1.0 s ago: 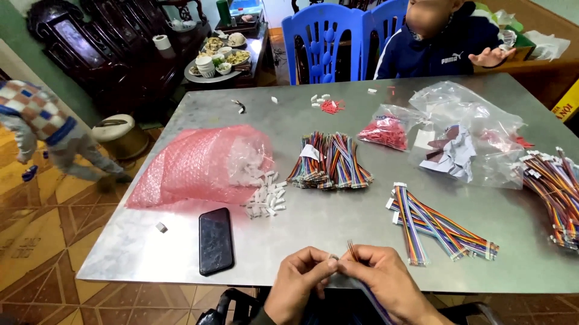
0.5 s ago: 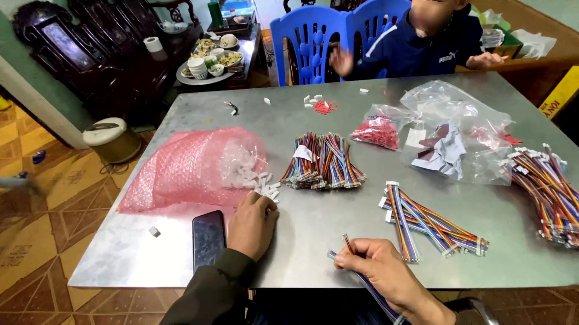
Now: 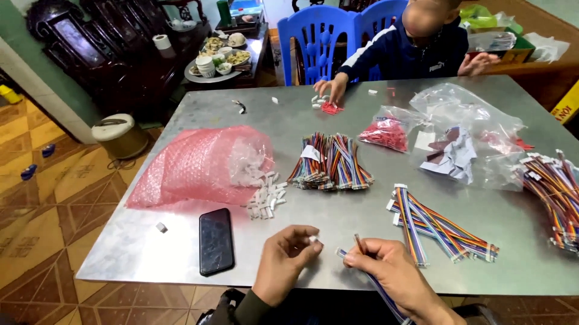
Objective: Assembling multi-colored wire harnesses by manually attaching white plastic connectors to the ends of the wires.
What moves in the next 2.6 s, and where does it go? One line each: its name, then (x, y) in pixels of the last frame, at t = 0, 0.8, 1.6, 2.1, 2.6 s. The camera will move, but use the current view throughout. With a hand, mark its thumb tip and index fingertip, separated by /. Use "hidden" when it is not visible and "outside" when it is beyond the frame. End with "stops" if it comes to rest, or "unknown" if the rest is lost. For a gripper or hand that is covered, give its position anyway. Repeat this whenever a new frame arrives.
multi-colored ribbon wire: (373, 281) (346, 260) (347, 262) (351, 265) (353, 266)
small white plastic connector: (313, 239) (328, 253) (333, 258) (339, 264) (337, 262)
left hand: (320, 243)/(318, 235) (326, 254)/(332, 240) (331, 257)/(337, 246) (335, 268)/(341, 252) (335, 265)/(339, 254)
right hand: (345, 256)/(349, 266) (347, 261)/(355, 272) (345, 264)/(347, 278) (347, 269)/(362, 283) (346, 269)/(352, 280)

